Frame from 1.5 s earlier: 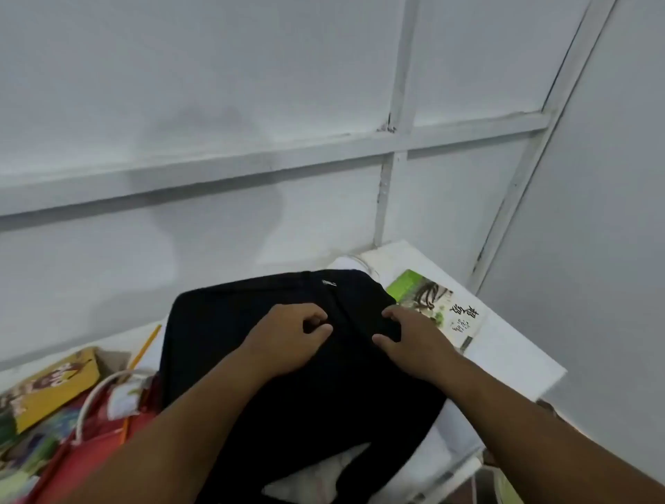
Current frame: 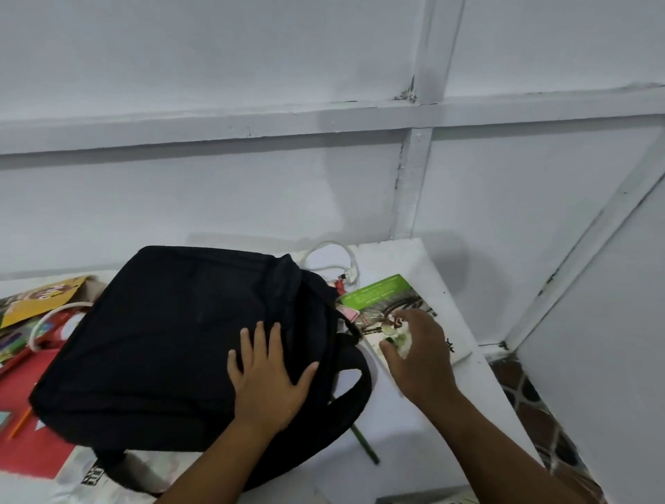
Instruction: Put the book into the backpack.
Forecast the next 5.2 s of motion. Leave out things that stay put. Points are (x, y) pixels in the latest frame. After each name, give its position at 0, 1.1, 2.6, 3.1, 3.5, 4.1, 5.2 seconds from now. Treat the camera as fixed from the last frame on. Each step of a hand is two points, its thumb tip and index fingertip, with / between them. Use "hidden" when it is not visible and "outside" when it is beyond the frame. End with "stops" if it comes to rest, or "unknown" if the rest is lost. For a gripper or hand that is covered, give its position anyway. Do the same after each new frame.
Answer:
black backpack: (197, 348) (196, 349) (201, 336) (192, 331) (200, 329) (210, 356) (195, 365)
green and white book: (400, 320) (400, 328) (240, 301) (202, 317) (201, 302) hidden hidden
worn cream book with black title: (125, 476) (125, 476) (125, 476) (125, 476) (125, 476) (125, 476) (100, 502)
left hand: (314, 355)/(276, 323) (290, 351)/(271, 320) (160, 288)/(163, 230) (112, 295)/(107, 233) (130, 295)/(120, 234) (168, 349)/(164, 317) (72, 486)/(62, 499)
right hand: (382, 342)/(397, 313) (423, 339)/(438, 321) (262, 278)/(277, 241) (218, 311)/(224, 290) (203, 312)/(200, 288) (246, 315)/(237, 292) outside/(170, 478)

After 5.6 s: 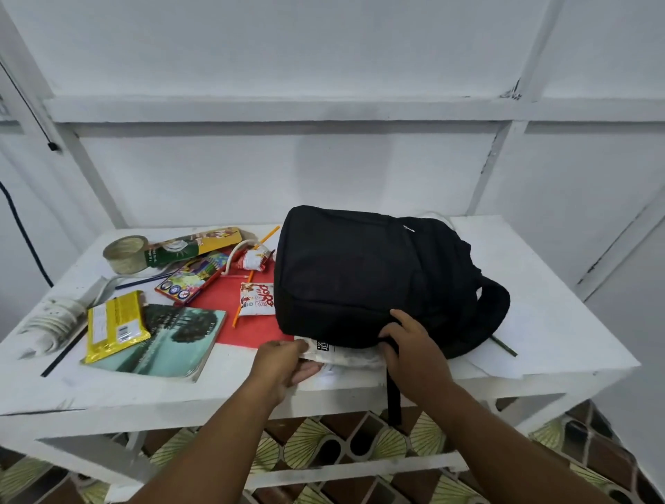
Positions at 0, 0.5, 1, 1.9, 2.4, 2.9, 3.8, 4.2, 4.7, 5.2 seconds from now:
black backpack: (376, 279) (381, 276) (386, 279) (386, 279) (373, 275) (368, 273) (374, 274) (381, 264) (380, 270) (379, 272)
worn cream book with black title: (338, 354) (286, 348) (184, 309) (477, 245) (554, 230) (506, 221) (441, 202) (410, 218) (397, 229) (399, 225)
left hand: (307, 348)/(306, 349) (240, 354)/(252, 342) (129, 331)/(146, 293) (388, 264)/(399, 245) (459, 272)/(452, 264) (333, 253)/(350, 241) (372, 250)/(359, 216) (372, 239)/(362, 209) (368, 239)/(358, 210) (366, 238)/(357, 211)
right hand: (384, 345)/(382, 340) (378, 338)/(376, 328) (291, 317)/(295, 304) (477, 259)/(477, 244) (566, 244)/(572, 225) (501, 236)/(502, 215) (422, 224)/(420, 201) (373, 244)/(371, 220) (377, 253)/(373, 247) (378, 275)/(370, 254)

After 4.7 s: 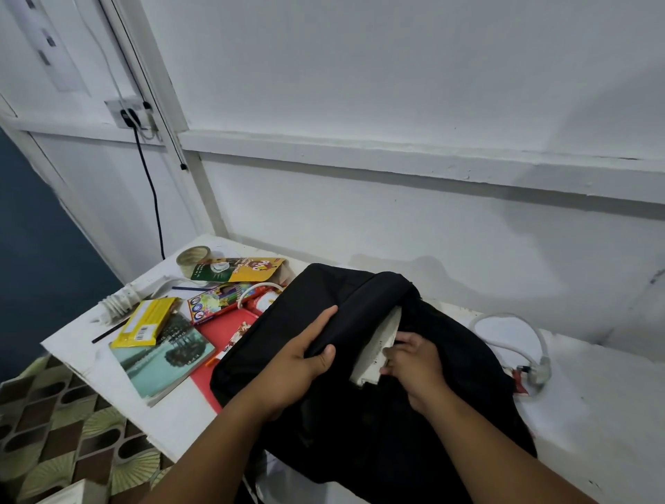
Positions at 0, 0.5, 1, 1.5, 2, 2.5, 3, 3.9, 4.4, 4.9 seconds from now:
black backpack: (359, 385) (362, 384) (366, 389) (367, 387) (363, 392) (363, 392) (363, 392) (363, 392) (363, 392) (333, 377)
teal book with tree cover: (164, 357) (164, 357) (164, 357) (164, 357) (164, 357) (164, 357) (155, 357) (196, 325) (403, 363) (656, 450)
left hand: (334, 346)/(337, 303) (335, 342)/(339, 303) (337, 349)/(341, 310) (334, 360)/(328, 327) (182, 371)/(184, 364) (145, 407)/(154, 388) (128, 393)/(134, 383) (169, 332)/(183, 327) (327, 349)/(330, 322) (480, 429)/(472, 407)
right hand: (385, 353)/(388, 342) (370, 385)/(373, 352) (360, 379)/(377, 342) (381, 363)/(388, 342) (273, 379)/(261, 377) (154, 387)/(151, 376) (152, 367)/(162, 365) (239, 322)/(228, 319) (477, 385)/(497, 363) outside

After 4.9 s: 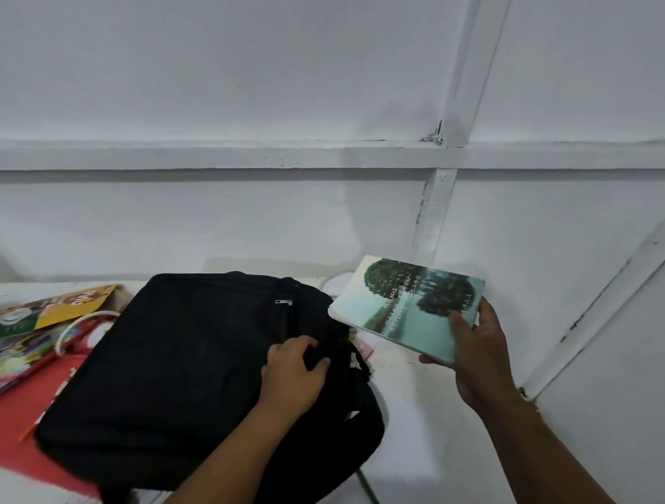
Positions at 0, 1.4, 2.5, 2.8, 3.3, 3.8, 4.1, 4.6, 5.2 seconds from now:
black backpack: (203, 379) (217, 383) (201, 385) (209, 393) (216, 392) (218, 385) stops
teal book with tree cover: (407, 309) (263, 313) (168, 338) (168, 338) hidden hidden hidden hidden hidden
gray book: hidden hidden (280, 292) (280, 292) (289, 290) (296, 288) (298, 285) (310, 278) (329, 262)
left hand: (331, 357)/(323, 345) (199, 335)/(197, 285) (173, 347)/(164, 294) (199, 360)/(195, 313) (218, 348)/(203, 324) (218, 348)/(205, 325) (216, 349)/(207, 325) (217, 350)/(200, 326) (224, 353)/(201, 320)
right hand: (449, 312)/(455, 295) (321, 308)/(331, 272) (248, 325)/(257, 312) (301, 329)/(297, 322) (309, 303)/(308, 291) (301, 304)/(311, 309) (304, 297)/(311, 297) (322, 281)/(317, 280) (365, 273)/(388, 231)

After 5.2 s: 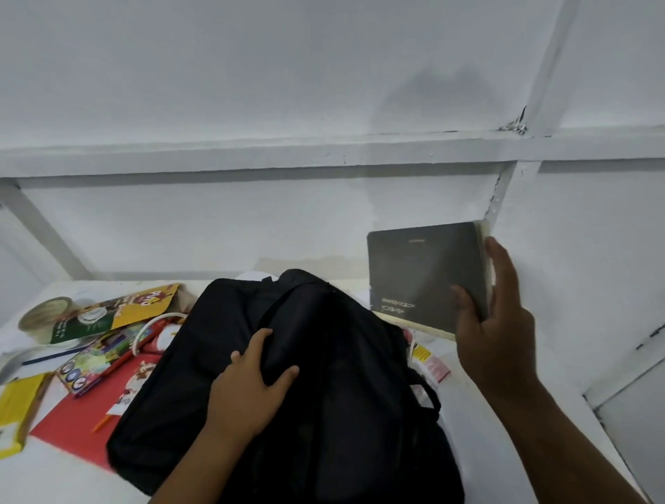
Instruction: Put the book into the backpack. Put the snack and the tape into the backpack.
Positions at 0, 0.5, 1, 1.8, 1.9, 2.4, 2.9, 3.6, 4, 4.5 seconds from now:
black backpack: (286, 395) (262, 395) (266, 391) (274, 386) (274, 387) (284, 392) (285, 398) (276, 382) stops
gray book: (428, 279) (331, 356) (297, 367) (271, 355) (270, 356) (281, 355) (290, 362) hidden hidden hidden
yellow and green pineapple biscuit pouch: (116, 313) (116, 313) (116, 313) (116, 313) (116, 313) (116, 313) (116, 313) (116, 313) (120, 309) (129, 293)
left hand: (298, 365)/(271, 329) (243, 331)/(243, 305) (226, 315)/(224, 281) (243, 321)/(241, 289) (243, 323)/(241, 290) (251, 335)/(246, 303) (275, 361)/(258, 329) (114, 352)/(108, 340) (109, 349)/(105, 316) (88, 319)/(103, 298)
right hand: (461, 288)/(492, 242) (384, 342)/(398, 292) (347, 323)/(342, 278) (276, 376)/(286, 359) (275, 375)/(285, 365) (283, 379)/(282, 368) (313, 353)/(313, 343) (178, 336)/(174, 313) (170, 361)/(193, 329) (170, 359)/(190, 324)

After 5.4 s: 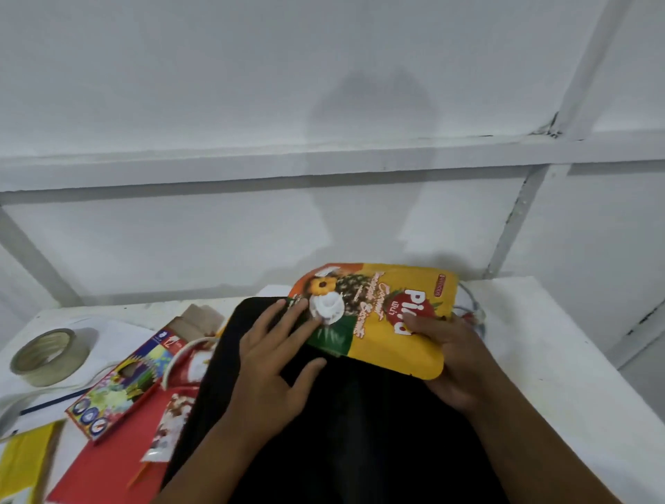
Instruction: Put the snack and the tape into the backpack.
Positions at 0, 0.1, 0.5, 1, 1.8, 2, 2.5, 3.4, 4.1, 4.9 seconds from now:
black backpack: (338, 421) (338, 421) (338, 421) (348, 428) (345, 425) (348, 421) (350, 417) (344, 413) (334, 393) (334, 393)
yellow and green pineapple biscuit pouch: (372, 315) (423, 312) (516, 356) (480, 380) (461, 382) (425, 375) (355, 359) (340, 368) hidden hidden
left hand: (323, 357)/(317, 315) (362, 360)/(348, 317) (414, 392)/(369, 339) (373, 383)/(358, 334) (337, 347)/(328, 297) (340, 342)/(330, 291) (346, 357)/(333, 299) (337, 357)/(332, 308) (345, 384)/(333, 341) (57, 381)/(50, 350)
right hand: (397, 320)/(387, 296) (458, 318)/(444, 292) (557, 358)/(531, 330) (511, 365)/(529, 303) (494, 377)/(483, 323) (438, 375)/(437, 324) (348, 359)/(355, 321) (338, 379)/(332, 336) (366, 309)/(355, 308) (126, 399)/(127, 388)

